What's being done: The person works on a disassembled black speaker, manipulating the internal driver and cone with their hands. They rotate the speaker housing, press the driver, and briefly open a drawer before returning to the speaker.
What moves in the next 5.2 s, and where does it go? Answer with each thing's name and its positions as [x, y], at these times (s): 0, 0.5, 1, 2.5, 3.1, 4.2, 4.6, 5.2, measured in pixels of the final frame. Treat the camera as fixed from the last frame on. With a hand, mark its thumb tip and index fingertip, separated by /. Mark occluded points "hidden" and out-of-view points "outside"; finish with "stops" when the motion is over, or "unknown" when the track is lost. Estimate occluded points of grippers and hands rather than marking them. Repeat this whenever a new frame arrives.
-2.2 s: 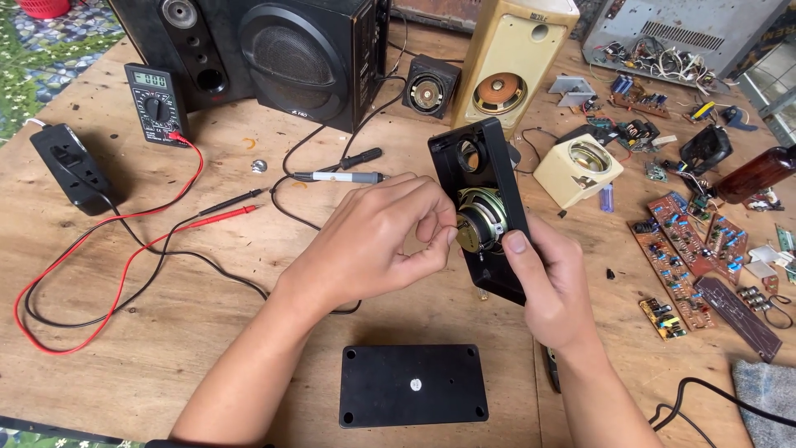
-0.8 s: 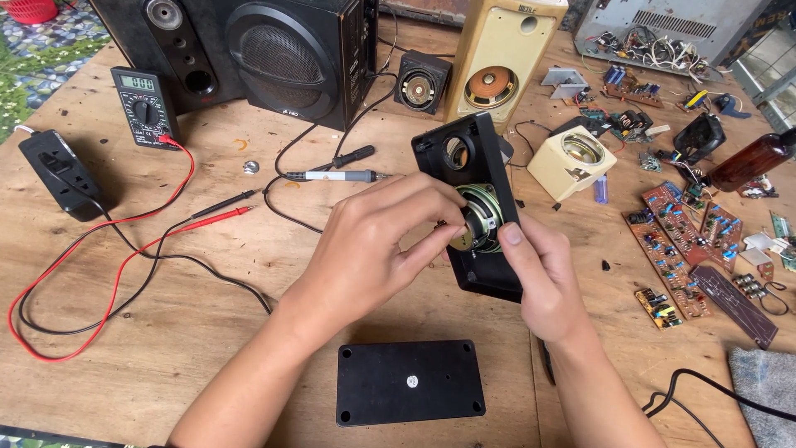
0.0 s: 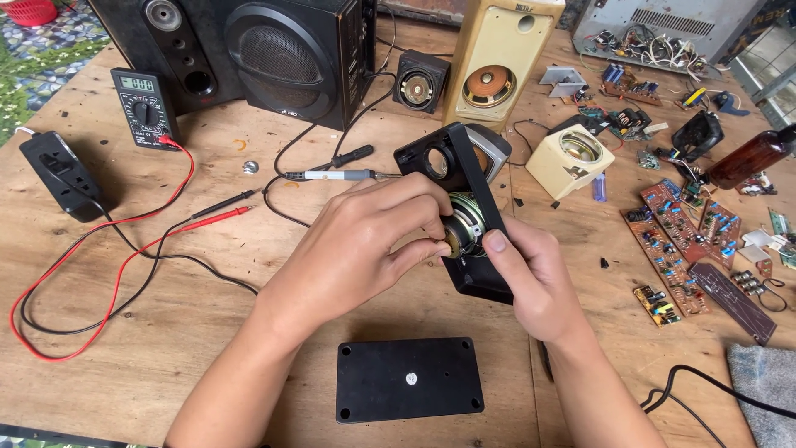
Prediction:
black speaker front panel with driver: [458, 215] [475, 209] [628, 303] [629, 410] [610, 407] [607, 383] [602, 367] [585, 346]
left hand: [450, 245]/[429, 237] [445, 282]/[429, 202] outside outside outside unknown
right hand: [488, 234]/[502, 270] [531, 219]/[474, 212] [691, 357]/[616, 266] outside/[609, 390] [634, 445]/[597, 385] [624, 409]/[591, 357] [613, 397]/[590, 358] [611, 381]/[585, 321]

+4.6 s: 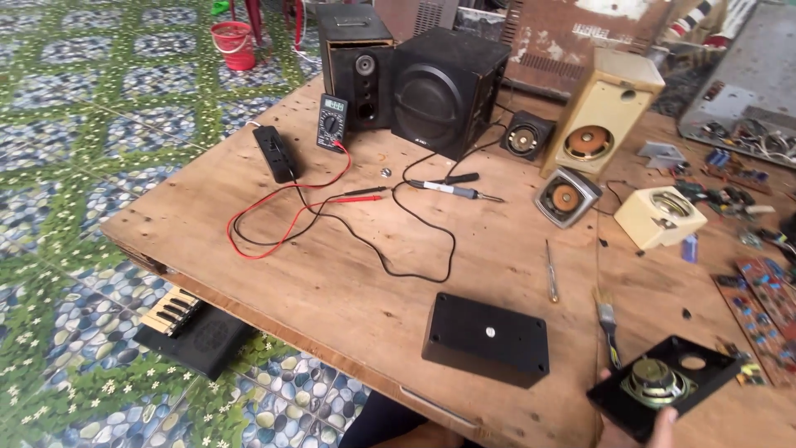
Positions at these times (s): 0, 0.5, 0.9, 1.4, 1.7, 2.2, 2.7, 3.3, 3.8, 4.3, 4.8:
black speaker front panel with driver: [663, 385] [644, 328] [584, 221] [525, 229] [533, 232] [531, 241] [529, 240] [526, 232] [523, 230] stops
right hand: [670, 406]/[652, 381] [662, 347]/[647, 316] [604, 242]/[609, 234] [541, 254]/[540, 238] [544, 263]/[538, 237] [531, 260]/[548, 231] [534, 260]/[540, 236] [532, 247]/[531, 242] [515, 250]/[534, 245] [512, 250]/[534, 242] [520, 246]/[537, 238]

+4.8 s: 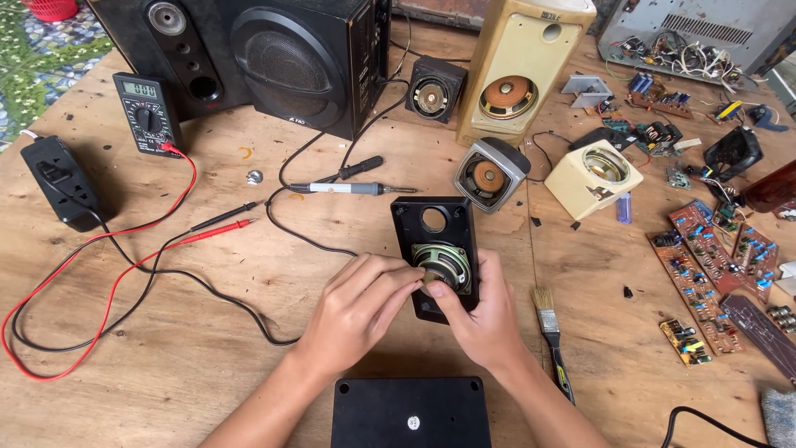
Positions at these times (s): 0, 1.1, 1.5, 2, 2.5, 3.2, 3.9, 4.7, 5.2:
black speaker front panel with driver: [437, 260] [449, 266] [437, 267] [413, 252] stops
left hand: [416, 287]/[419, 273] [432, 325]/[383, 217] [432, 306]/[420, 247] [423, 298]/[392, 247] [424, 305]/[382, 264] [427, 298]/[399, 248] stops
right hand: [434, 285]/[456, 261] [472, 275]/[461, 251] [474, 269]/[447, 255] [477, 273]/[482, 252] [444, 280]/[452, 265] [471, 269]/[453, 264] [458, 274]/[451, 269] [456, 269]/[456, 268] [454, 277]/[457, 278]

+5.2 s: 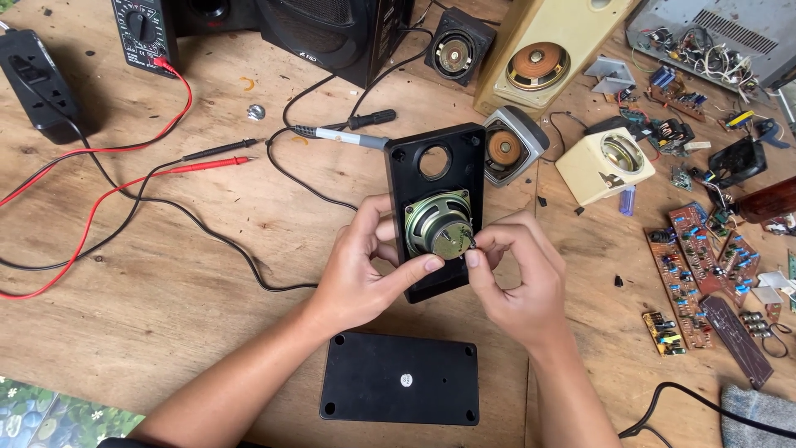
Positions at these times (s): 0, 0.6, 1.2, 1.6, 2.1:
black speaker front panel with driver: [437, 215] [437, 214] [428, 208] [427, 208] [420, 203]
left hand: [436, 261]/[420, 203] [438, 260]/[419, 202] [432, 253]/[411, 199] [432, 253]/[409, 200] [431, 245]/[404, 195]
right hand: [472, 244]/[475, 246] [482, 245]/[481, 249] [472, 238]/[467, 233] [468, 240]/[462, 238] [455, 250]/[461, 241]

